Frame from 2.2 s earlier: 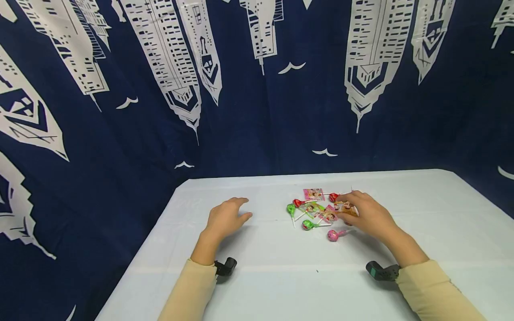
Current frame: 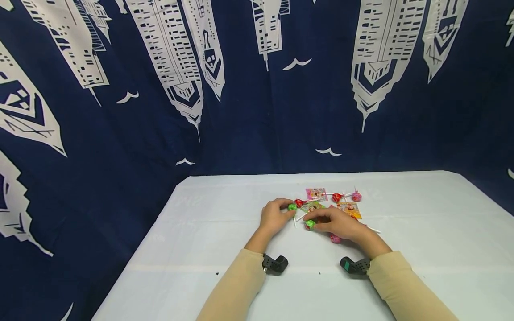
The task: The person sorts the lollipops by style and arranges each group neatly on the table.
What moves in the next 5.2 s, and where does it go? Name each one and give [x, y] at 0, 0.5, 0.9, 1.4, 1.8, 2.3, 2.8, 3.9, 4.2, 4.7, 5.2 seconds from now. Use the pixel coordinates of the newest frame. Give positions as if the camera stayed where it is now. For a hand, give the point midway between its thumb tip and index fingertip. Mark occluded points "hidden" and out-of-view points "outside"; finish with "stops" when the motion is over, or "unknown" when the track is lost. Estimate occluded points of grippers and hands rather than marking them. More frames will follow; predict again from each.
green round lollipop: [292, 209] [292, 209] [292, 209] [291, 208] [285, 205] [270, 204] [247, 202] [243, 207] stops
left hand: [300, 206] [299, 207] [299, 207] [297, 205] [293, 200] [277, 202] [256, 199] [249, 203] stops

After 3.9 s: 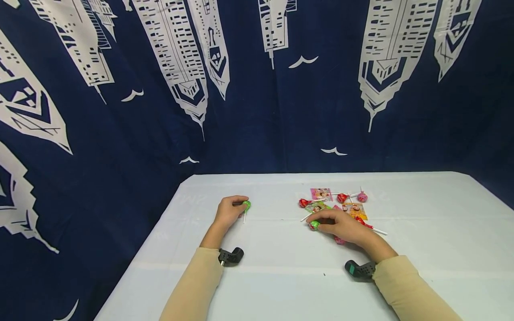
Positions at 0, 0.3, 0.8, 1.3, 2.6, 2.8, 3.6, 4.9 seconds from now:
green round lollipop: [315, 225] [314, 225] [314, 223] [312, 221] [298, 205] [292, 203] [270, 205] [256, 206]
right hand: [317, 225] [318, 225] [318, 224] [316, 221] [299, 204] [294, 201] [274, 203] [260, 203]

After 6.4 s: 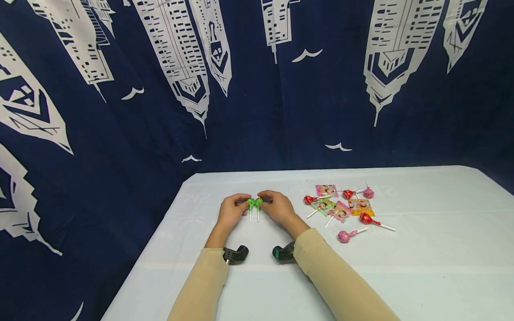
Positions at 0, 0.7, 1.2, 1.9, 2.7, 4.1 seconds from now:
right hand: [264, 199] [272, 196] [288, 187] [305, 187] [313, 195] [306, 196]

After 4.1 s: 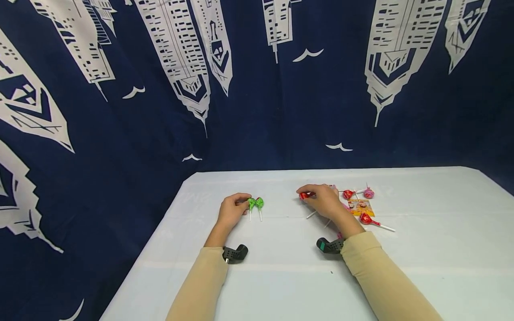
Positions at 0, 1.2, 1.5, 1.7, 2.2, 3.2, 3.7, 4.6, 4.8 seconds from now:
red round lollipop: [304, 195] [296, 194] [294, 195] [290, 197] [285, 200] [270, 203] stops
right hand: [306, 196] [299, 194] [298, 195] [295, 197] [288, 198] [275, 201] [273, 202] [272, 199] [273, 197]

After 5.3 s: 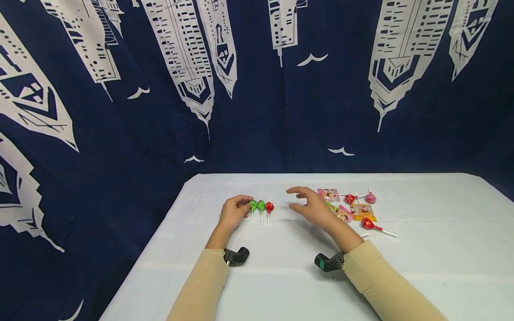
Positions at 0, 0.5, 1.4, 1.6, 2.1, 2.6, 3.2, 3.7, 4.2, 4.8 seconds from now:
right hand: [294, 198] [324, 186] [354, 190] [354, 192] [354, 196] [353, 197] [353, 198] [353, 198] [351, 196] [348, 193]

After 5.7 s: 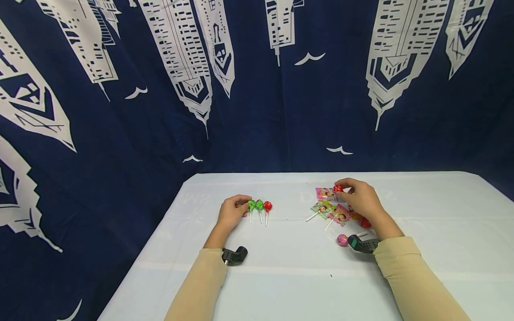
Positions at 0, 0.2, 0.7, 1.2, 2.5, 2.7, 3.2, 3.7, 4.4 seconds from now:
red round lollipop: [338, 189] [336, 190] [329, 191] [323, 193] [297, 201] [294, 202] [283, 205] [277, 206] [276, 208]
right hand: [342, 190] [339, 190] [332, 191] [326, 192] [302, 199] [298, 201] [287, 204] [282, 206] [282, 206]

